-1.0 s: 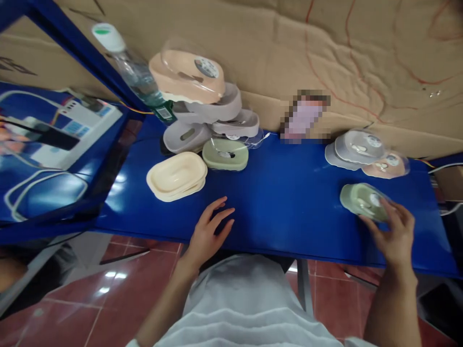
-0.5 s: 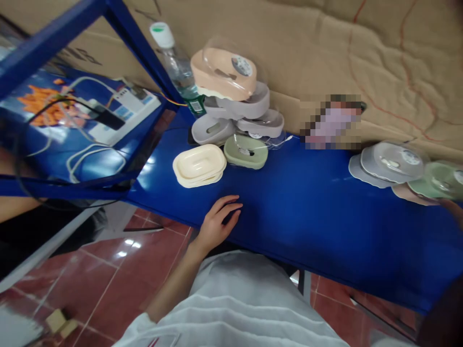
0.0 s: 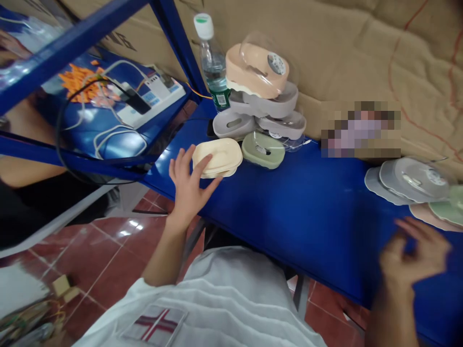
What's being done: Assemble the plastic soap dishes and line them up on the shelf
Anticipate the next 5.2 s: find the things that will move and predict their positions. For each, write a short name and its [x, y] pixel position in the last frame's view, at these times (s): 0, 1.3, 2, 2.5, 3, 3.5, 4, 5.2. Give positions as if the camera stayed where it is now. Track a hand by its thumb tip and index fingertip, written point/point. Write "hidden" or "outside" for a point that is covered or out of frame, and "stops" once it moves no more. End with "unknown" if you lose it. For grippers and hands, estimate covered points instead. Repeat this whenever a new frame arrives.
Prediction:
peach soap dish body: [257, 69] [246, 51] [244, 52] [251, 47] [307, 167] [290, 199] [281, 207] [261, 216]
clear plastic lid with sticker: [263, 56] [264, 51] hidden hidden hidden [316, 196] [308, 201] [264, 216]
cream soap dish tray: [218, 154] [259, 209] [256, 209] [257, 209] [257, 209] [257, 209] [251, 210] hidden
cream soap dish tray: [245, 90] [245, 90] [245, 90] [253, 95] [259, 145] stops
left hand: [220, 177]/[211, 159] [246, 222]/[248, 216] [244, 220]/[248, 205] [232, 106]/[245, 89] [244, 160]/[255, 144] [251, 159]/[256, 148] [249, 224]/[255, 201] [248, 231]/[249, 202]
right hand: [400, 230]/[387, 210] [249, 66]/[266, 22] [266, 54]/[269, 41] [278, 35]/[291, 7] [328, 175]/[330, 165] [295, 214]/[297, 204] [281, 223]/[287, 214] [263, 239]/[262, 217]

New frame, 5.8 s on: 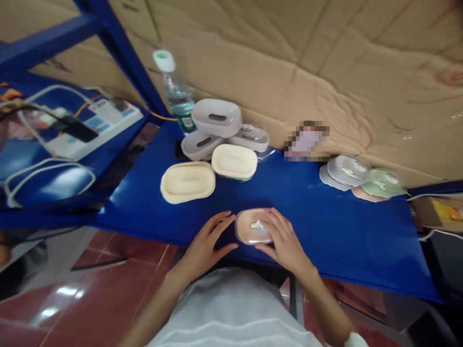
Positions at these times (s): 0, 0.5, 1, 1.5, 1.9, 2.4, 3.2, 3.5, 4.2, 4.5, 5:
peach soap dish body: [255, 227] [352, 204] [341, 198] stops
clear plastic lid with sticker: [256, 226] [354, 203] [343, 196] stops
cream soap dish tray: [189, 180] [189, 180] [189, 180] [236, 220] [240, 215] [236, 219] hidden hidden hidden hidden hidden
grey soap dish body: [216, 117] [216, 117] [216, 117] [216, 117] [216, 117] [221, 116] [237, 216] stops
grey soap dish body: [251, 139] [251, 139] [251, 139] [251, 139] [251, 139] [251, 139] [251, 139] [255, 141] [269, 150] stops
clear plastic lid with sticker: [251, 132] [251, 132] [251, 132] [251, 132] [251, 132] [251, 132] [251, 132] [254, 134] [269, 144] [243, 214] [239, 216]
left hand: [234, 242]/[235, 218] [229, 233]/[236, 227] [176, 207]/[167, 193] [219, 231]/[220, 227] [230, 231]/[226, 225] [228, 234]/[225, 227] [229, 235]/[228, 214] [228, 235]/[228, 215] [229, 234]/[226, 208] [231, 237]/[221, 204] [230, 238]/[223, 207]
right hand: [257, 246]/[256, 224] [344, 224]/[368, 208] [331, 216]/[346, 199] [244, 240]/[233, 223] [256, 224]/[244, 205] [230, 136]/[226, 127] [254, 233]/[241, 226] [253, 158]/[250, 138] [274, 166]/[276, 143] [257, 230]/[248, 215] [251, 236]/[241, 223]

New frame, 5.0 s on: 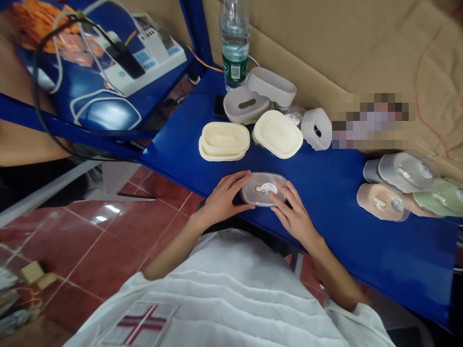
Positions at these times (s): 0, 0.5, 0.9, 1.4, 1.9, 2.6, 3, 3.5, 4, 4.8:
cream soap dish tray: [278, 133] [278, 133] [278, 133] [278, 133] [277, 135] [268, 196] hidden hidden hidden hidden
grey soap dish body: [265, 190] [318, 224] [410, 252] [420, 229] stops
grey soap dish body: [316, 128] [316, 128] [316, 128] [316, 128] [327, 141] [288, 184] [277, 188] [272, 179] [265, 184] [263, 184]
clear plastic lid with sticker: [266, 188] [321, 224] [414, 252] [423, 228] stops
clear plastic lid with sticker: [293, 117] [293, 117] [293, 117] [293, 117] [293, 117] [293, 117] [293, 117] [293, 117] [290, 119] [264, 182]
left hand: [253, 206]/[254, 175] [250, 197]/[255, 181] [245, 193]/[254, 184] [218, 166]/[216, 147] [253, 161]/[267, 141] [263, 202]/[268, 189] [257, 198]/[270, 183] [254, 191]/[262, 179] [251, 198]/[255, 185] [252, 200]/[255, 169]
right hand: [273, 210]/[270, 194] [314, 242]/[327, 232] [400, 264]/[432, 264] [342, 197]/[347, 179] [326, 163]/[329, 156] [293, 205]/[287, 192] [272, 209]/[264, 194] [275, 201]/[262, 186] [287, 136]/[292, 112] [267, 202]/[270, 184]

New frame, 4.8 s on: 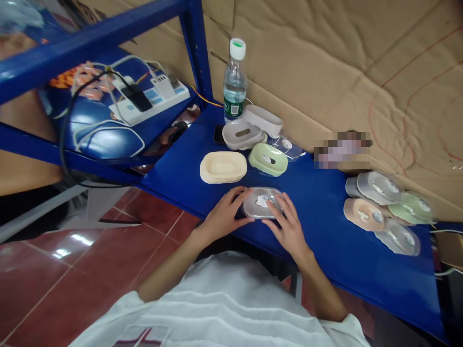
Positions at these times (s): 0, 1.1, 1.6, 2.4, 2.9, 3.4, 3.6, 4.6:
cream soap dish tray: [224, 166] [224, 166] [227, 170] [260, 203] [251, 208] hidden hidden hidden
grey soap dish body: [262, 203] [381, 271] [369, 243] stops
clear plastic lid with sticker: [263, 201] [385, 271] [373, 242] stops
green soap dish body: [268, 159] [268, 159] [268, 159] [267, 158] [263, 197] [262, 202] [271, 208] [267, 206]
clear plastic lid with sticker: hidden hidden hidden hidden [265, 163] [265, 163] [265, 163] [292, 182]
left hand: [252, 219]/[254, 189] [213, 184]/[208, 167] [216, 187]/[212, 178] [243, 213]/[243, 209] [245, 211]/[245, 205] [244, 215]/[248, 203] [225, 197]/[226, 183] [256, 217]/[259, 212]
right hand: [266, 220]/[268, 203] [371, 284]/[399, 280] [362, 258]/[386, 249] [275, 173]/[267, 165] [273, 219]/[265, 210] [267, 220]/[263, 214] [278, 227]/[274, 220] [290, 194]/[292, 178]

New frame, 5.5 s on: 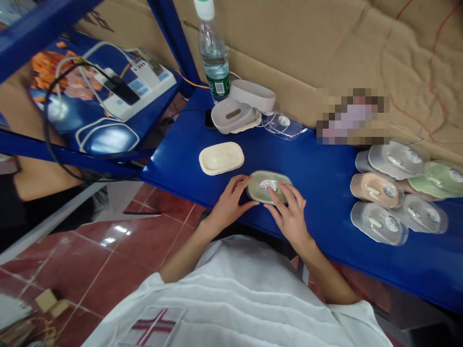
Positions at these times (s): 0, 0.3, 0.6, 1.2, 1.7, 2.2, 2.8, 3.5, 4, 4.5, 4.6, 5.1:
cream soap dish tray: [221, 158] [221, 158] [221, 158] [221, 158] [221, 158] [221, 158] [221, 158] [221, 158] [221, 158] [240, 167] [254, 176] [287, 184]
green soap dish body: [269, 187] [272, 188] [274, 189] [274, 189] [273, 190] [273, 191] [273, 191] [272, 189] [340, 210] [403, 197] [400, 193] [400, 193]
clear plastic lid with sticker: [270, 185] [273, 185] [275, 187] [274, 187] [273, 189] [273, 189] [273, 190] [272, 187] [345, 209] [408, 195] [405, 191] [405, 191]
left hand: [257, 201]/[254, 177] [262, 204]/[258, 175] [263, 204]/[260, 175] [263, 204]/[259, 175] [263, 205]/[263, 179] [263, 206]/[264, 178] [261, 206]/[265, 178] [260, 203]/[265, 179] [259, 217]/[259, 181] [227, 184]/[229, 179] [241, 189]/[243, 185] [252, 114]/[257, 95]
right hand: [268, 204]/[266, 189] [275, 205]/[275, 190] [279, 206]/[281, 190] [278, 209]/[278, 195] [277, 209]/[284, 191] [276, 210]/[289, 194] [279, 211]/[283, 196] [280, 208]/[291, 188] [343, 237]/[381, 225] [396, 221]/[446, 209] [387, 220]/[448, 210] [279, 211]/[280, 191]

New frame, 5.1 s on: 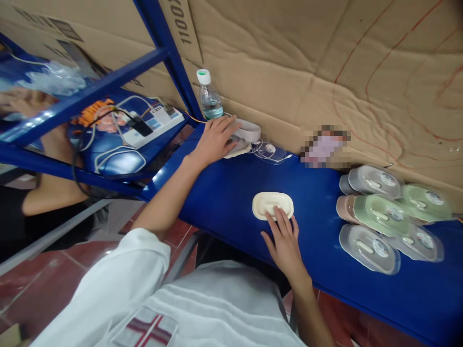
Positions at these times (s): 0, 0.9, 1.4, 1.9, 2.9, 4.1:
grey soap dish body: [245, 130] [266, 207] [262, 210] [254, 207] [256, 209] [258, 211]
grey soap dish body: [225, 145] [225, 145] [225, 145] [214, 171] [214, 180] [214, 180]
clear plastic lid with sticker: hidden [254, 143] [254, 143] [254, 143] [254, 144] [260, 212]
left hand: [238, 145]/[243, 131] [255, 222]/[265, 214] [239, 210]/[248, 199] [211, 183]/[214, 179] [242, 225]/[245, 217] [242, 224]/[242, 203]
right hand: [264, 232]/[265, 212] [276, 227]/[276, 214] [273, 230]/[272, 219] [268, 235]/[267, 218] [250, 150]/[254, 140] [265, 233]/[255, 225]

